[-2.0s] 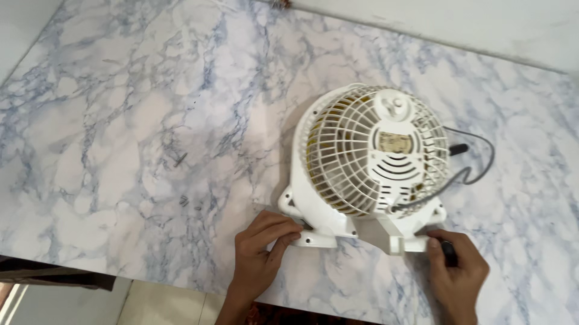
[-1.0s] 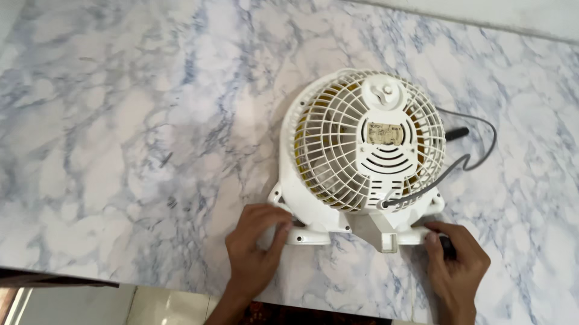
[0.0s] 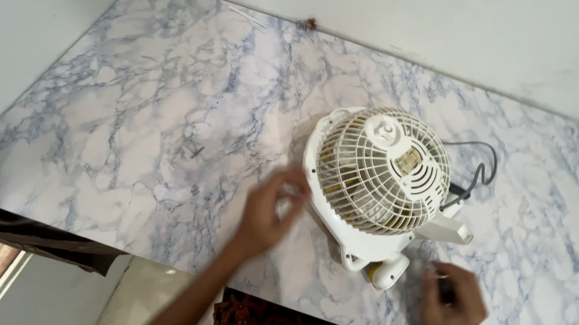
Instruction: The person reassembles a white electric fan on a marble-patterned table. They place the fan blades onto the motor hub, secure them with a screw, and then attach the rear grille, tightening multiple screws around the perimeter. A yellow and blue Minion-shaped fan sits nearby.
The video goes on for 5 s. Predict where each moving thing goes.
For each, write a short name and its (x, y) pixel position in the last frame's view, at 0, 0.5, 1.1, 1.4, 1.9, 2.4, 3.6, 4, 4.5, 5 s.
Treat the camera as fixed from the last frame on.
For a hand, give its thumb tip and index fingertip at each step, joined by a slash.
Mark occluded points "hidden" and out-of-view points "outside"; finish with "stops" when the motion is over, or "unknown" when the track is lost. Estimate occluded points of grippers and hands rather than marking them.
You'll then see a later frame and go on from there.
white electric fan: (380, 183) (368, 184) (406, 198) (404, 199) (397, 197) stops
black-handled screwdriver: (445, 289) (407, 289) (435, 284) (451, 282) (470, 263) hidden hidden hidden hidden hidden
left hand: (307, 201)/(310, 187) (315, 114)/(315, 115) (330, 219)/(335, 210) (337, 239)/(341, 230) (362, 273)/(364, 263) (354, 270)/(367, 259) (357, 272)/(371, 259) (358, 275)/(370, 259) stops
right hand: (430, 270)/(437, 265) (382, 280)/(397, 264) (461, 258)/(469, 253) (440, 266)/(463, 244) (455, 252)/(474, 235) (375, 289)/(378, 273) (369, 286)/(380, 269) stops

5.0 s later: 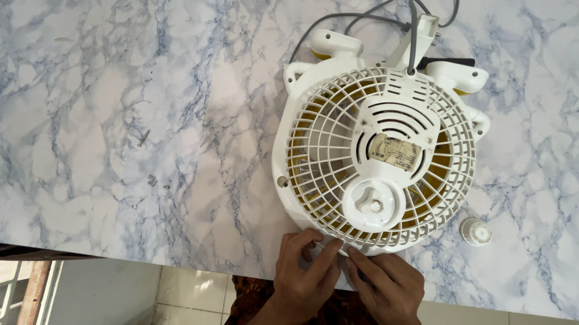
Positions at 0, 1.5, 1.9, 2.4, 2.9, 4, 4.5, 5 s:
white electric fan: (377, 153) (376, 153) (377, 154) (353, 147) (362, 154) (356, 153) stops
black-handled screwdriver: hidden hidden (367, 271) (459, 271) (466, 260) (461, 260) (466, 261) (459, 248)
left hand: (334, 256)/(338, 240) (335, 261)/(337, 241) (332, 257)/(329, 237) (347, 262)/(352, 250) (362, 275)/(372, 258) (368, 272)/(378, 254) (369, 271)/(379, 253) (343, 266)/(345, 261)
right hand: (348, 261)/(353, 245) (348, 259)/(355, 247) (352, 259)/(358, 247) (436, 267)/(442, 243) (466, 265)/(471, 244) (461, 260)/(466, 246) (463, 259)/(470, 245) (455, 255)/(467, 241)

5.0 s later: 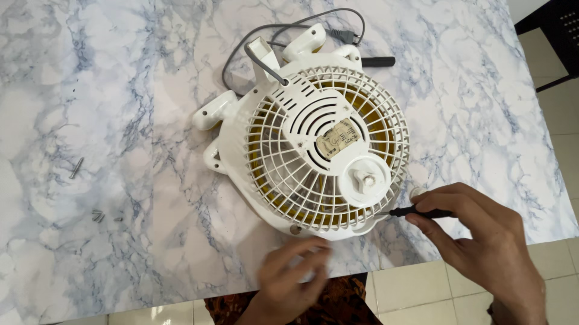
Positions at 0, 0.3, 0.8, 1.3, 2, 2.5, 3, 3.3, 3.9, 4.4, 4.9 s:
white electric fan: (318, 146) (318, 146) (317, 146) (316, 147) (314, 147) (314, 146) (320, 148) (323, 145) (327, 147) (337, 148) (337, 143)
black-handled screwdriver: (418, 212) (409, 209) (407, 211) (397, 218) (402, 230) (403, 223) (397, 226) (410, 225) (411, 224) (427, 227) (418, 221)
left hand: (325, 254)/(327, 248) (271, 227)/(250, 215) (280, 229)/(232, 197) (281, 228)/(243, 196) (283, 228)/(247, 196) (284, 230)/(248, 199) (290, 229)/(252, 201) (291, 231)/(261, 218) (409, 233)/(398, 215) (406, 227)/(396, 214) (383, 232)/(375, 207)
right hand: (416, 220)/(423, 205) (412, 221)/(414, 191) (425, 227)/(395, 201) (406, 242)/(409, 215) (394, 235)/(433, 244) (421, 255)/(395, 231) (386, 237)/(412, 235) (386, 222)/(434, 240) (406, 207)/(440, 233) (440, 246)/(423, 230) (412, 233)/(430, 217)

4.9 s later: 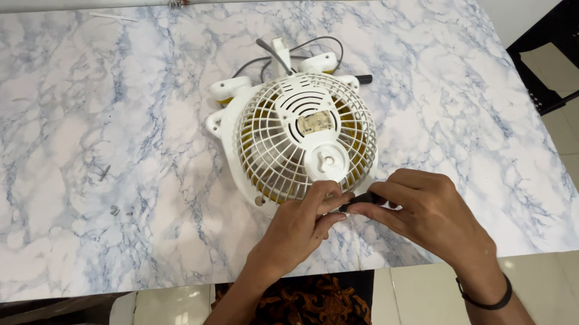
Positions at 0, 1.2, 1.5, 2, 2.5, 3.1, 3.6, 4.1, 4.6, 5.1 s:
white electric fan: (303, 143) (292, 133) (289, 133) (290, 130) (289, 137) (285, 137) (296, 138) (297, 137) (293, 135) (290, 135)
black-handled screwdriver: (364, 200) (315, 203) (317, 205) (312, 207) (322, 203) (320, 209) (319, 213) (319, 212) (325, 213) (325, 212)
left hand: (343, 216)/(333, 193) (309, 215)/(299, 189) (319, 216)/(289, 185) (308, 212)/(294, 191) (287, 217)/(277, 207) (324, 222)/(296, 205) (312, 218)/(307, 198) (300, 230)/(296, 221) (318, 223)/(299, 219) (321, 222)/(291, 218)
right hand: (358, 210)/(374, 196) (321, 218)/(321, 197) (314, 224)/(327, 204) (349, 224)/(316, 205) (329, 212)/(339, 196) (324, 217)/(355, 222) (355, 238)/(320, 214) (334, 230)/(329, 208) (319, 229)/(335, 213) (316, 224)/(333, 201)

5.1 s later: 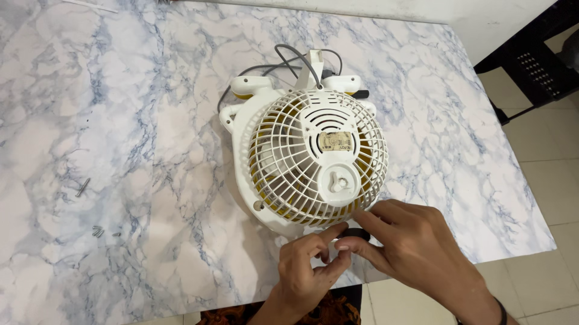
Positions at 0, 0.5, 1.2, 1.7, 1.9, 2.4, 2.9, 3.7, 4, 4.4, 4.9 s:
black-handled screwdriver: (355, 235) (348, 232) (349, 228) (350, 240) (355, 234) (347, 231) (359, 230) (317, 224) (318, 215) (311, 222) (316, 224)
left hand: (346, 244)/(322, 242) (335, 241)/(312, 231) (245, 221)/(235, 218) (265, 224)/(245, 211) (266, 227)/(247, 218) (335, 238)/(307, 220) (341, 241)/(321, 226) (292, 232)/(273, 209) (287, 238)/(281, 230) (283, 241)/(284, 236) (283, 242)/(284, 235)
right hand: (347, 248)/(362, 224) (393, 254)/(351, 229) (378, 245)/(359, 216) (351, 252)/(374, 249) (337, 235)/(373, 242) (330, 244)/(368, 236) (363, 263)/(345, 235) (375, 250)/(327, 234) (348, 253)/(319, 235) (336, 260)/(321, 241) (342, 261)/(325, 240)

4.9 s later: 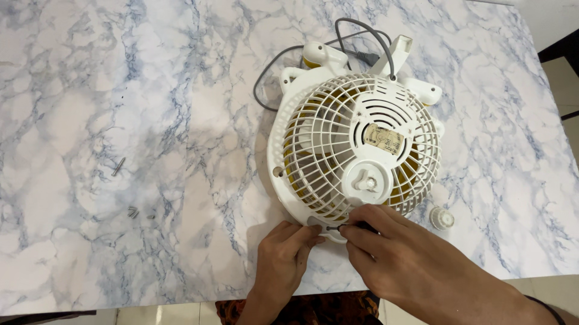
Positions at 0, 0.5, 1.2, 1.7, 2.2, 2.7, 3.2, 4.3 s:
white electric fan: (358, 150) (358, 149) (351, 152) (346, 151) (349, 153) (343, 157) (340, 156) (338, 155)
black-handled screwdriver: (356, 227) (351, 235) (359, 235) (401, 231) (418, 230) (409, 236) (392, 235) (414, 224)
left hand: (314, 238)/(316, 232) (315, 239)/(318, 230) (332, 244)/(333, 233) (378, 250)/(384, 233) (335, 251)/(334, 241) (297, 222)/(271, 191) (301, 225)/(285, 192) (308, 234)/(290, 203)
right hand: (383, 269)/(365, 245) (368, 256)/(353, 241) (369, 261)/(372, 241) (421, 251)/(407, 230) (424, 246)/(416, 222) (410, 257)/(387, 239) (423, 252)/(393, 228) (429, 241)/(416, 223)

